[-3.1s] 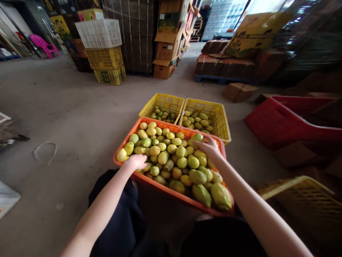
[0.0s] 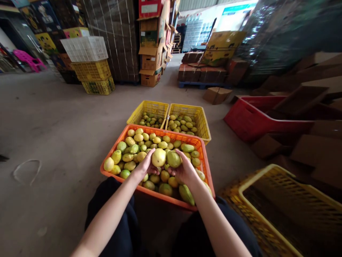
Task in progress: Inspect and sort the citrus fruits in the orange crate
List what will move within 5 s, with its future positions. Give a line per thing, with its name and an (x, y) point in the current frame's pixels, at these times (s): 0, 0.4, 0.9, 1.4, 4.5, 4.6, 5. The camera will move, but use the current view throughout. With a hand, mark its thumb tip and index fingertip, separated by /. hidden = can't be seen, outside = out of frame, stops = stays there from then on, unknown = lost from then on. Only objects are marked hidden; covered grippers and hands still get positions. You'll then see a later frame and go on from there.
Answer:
yellow-green citrus fruit: (174, 158) (176, 152) (163, 151) (155, 148) (151, 149) (154, 152) (157, 152)
large pale yellow citrus fruit: (159, 157) (153, 152) (155, 158) (151, 163) (172, 152) (169, 155) (174, 153)
left hand: (156, 149)/(162, 153) (147, 141)/(155, 144) (150, 147)/(158, 148) (149, 144)/(155, 143) (148, 142)/(149, 143) (151, 144)/(153, 145) (154, 143)/(159, 145)
right hand: (173, 149)/(168, 155) (171, 151)/(176, 145) (154, 162)/(155, 148) (147, 170)/(153, 153) (173, 149)/(174, 152) (173, 148)/(169, 153) (178, 145)/(170, 152)

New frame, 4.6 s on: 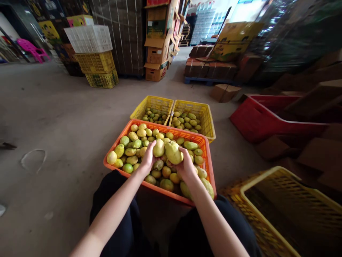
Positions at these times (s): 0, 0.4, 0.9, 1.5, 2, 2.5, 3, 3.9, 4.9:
yellow-green citrus fruit: (158, 148) (161, 149) (161, 147) (160, 146) (159, 143) (162, 143) (161, 141) (153, 146) (155, 147)
large pale yellow citrus fruit: (173, 152) (179, 150) (178, 150) (177, 148) (178, 145) (180, 144) (179, 147) (182, 153) (182, 156)
left hand: (155, 140)/(157, 141) (158, 139)/(163, 142) (156, 139)/(161, 140) (155, 142)/(163, 142) (169, 150)/(158, 138) (169, 153)/(160, 138) (156, 139)/(156, 135) (149, 136)/(158, 137) (153, 139)/(158, 142)
right hand: (178, 145)/(173, 149) (183, 142)/(174, 149) (182, 141)/(172, 150) (182, 141)/(171, 151) (170, 150)/(181, 143) (171, 153)/(183, 140) (182, 147)/(183, 146) (186, 145)/(184, 144) (183, 146)/(181, 146)

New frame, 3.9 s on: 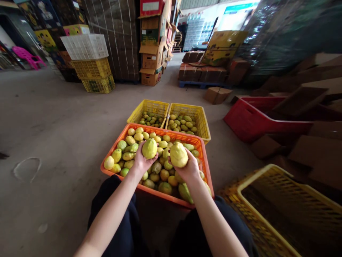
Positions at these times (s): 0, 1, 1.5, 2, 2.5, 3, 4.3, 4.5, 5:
left hand: (145, 140)/(155, 139) (150, 142)/(154, 145) (146, 140)/(151, 139) (145, 143)/(151, 140) (148, 141)/(152, 141) (147, 142)/(153, 138) (150, 144)/(151, 141) (148, 144)/(151, 138) (144, 146)/(148, 142)
right hand: (181, 147)/(180, 146) (179, 148)/(177, 148) (176, 147)/(174, 149) (176, 147)/(173, 146) (177, 149)/(173, 150) (181, 148)/(176, 144) (184, 147)/(176, 146) (183, 147)/(174, 142) (179, 150)/(174, 145)

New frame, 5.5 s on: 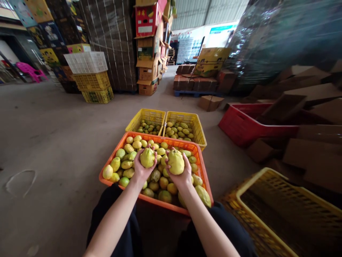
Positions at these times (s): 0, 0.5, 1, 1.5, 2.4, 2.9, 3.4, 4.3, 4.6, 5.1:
yellow-green citrus fruit: (148, 158) (158, 205) hidden hidden hidden hidden hidden hidden hidden hidden
large pale yellow citrus fruit: (176, 162) (200, 159) (195, 162) (160, 209) hidden hidden hidden hidden hidden hidden
green citrus fruit: hidden hidden hidden hidden hidden hidden (186, 169) (192, 171) (186, 169) (179, 159)
golden yellow citrus fruit: hidden (140, 163) (140, 163) (140, 163) (140, 163) (140, 163) (140, 163) (141, 158) (153, 151) (153, 152)
left hand: (145, 150)/(149, 143) (168, 200)/(170, 204) (141, 142)/(143, 146) (133, 173)/(129, 170) unknown
right hand: (179, 152)/(173, 148) (209, 150)/(202, 147) (199, 152)/(194, 150) (155, 194)/(153, 200) unknown

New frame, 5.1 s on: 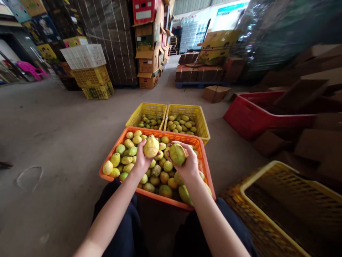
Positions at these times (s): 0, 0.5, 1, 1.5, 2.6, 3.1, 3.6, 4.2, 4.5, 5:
green citrus fruit: (177, 154) (177, 156) (173, 158) (175, 153) (178, 150) hidden hidden (151, 147) (150, 146) (151, 150)
golden yellow citrus fruit: (151, 147) (159, 153) (156, 154) (160, 150) (159, 153) (154, 160) (150, 161) (174, 146) (168, 150) (165, 149)
left hand: (146, 139)/(152, 138) (153, 141)/(159, 143) (150, 140)/(160, 139) (152, 141)/(162, 139) (154, 144)/(161, 143) (154, 149)/(164, 148) unknown
right hand: (179, 143)/(176, 143) (181, 149)/(174, 146) (176, 155)/(176, 142) (186, 143)/(177, 136) (174, 142)/(173, 143) (148, 162)/(150, 148) (150, 166)/(145, 148) (175, 149)/(175, 135) (174, 156)/(165, 139) (172, 156)/(163, 140)

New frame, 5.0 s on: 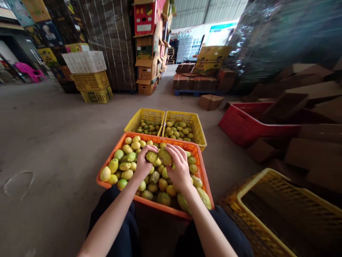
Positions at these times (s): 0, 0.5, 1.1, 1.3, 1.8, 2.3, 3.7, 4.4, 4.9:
golden yellow citrus fruit: (166, 156) (169, 155) (172, 156) (172, 156) (174, 154) (179, 156) (170, 163) (169, 158) (169, 158)
left hand: (154, 163)/(154, 154) (156, 163)/(156, 148) (153, 148)/(158, 151) (152, 149)/(158, 151) (154, 149)/(159, 151) (149, 149)/(155, 148) (146, 148)/(148, 146) (148, 151)/(154, 149) (148, 149)/(153, 149)
right hand: (172, 163)/(163, 147) (168, 160)/(168, 146) (172, 151)/(168, 152) (173, 152)/(169, 152) (176, 151)/(171, 149) (182, 148)/(179, 149) (172, 153)/(171, 154) (171, 152)/(166, 152) (172, 152)/(167, 152)

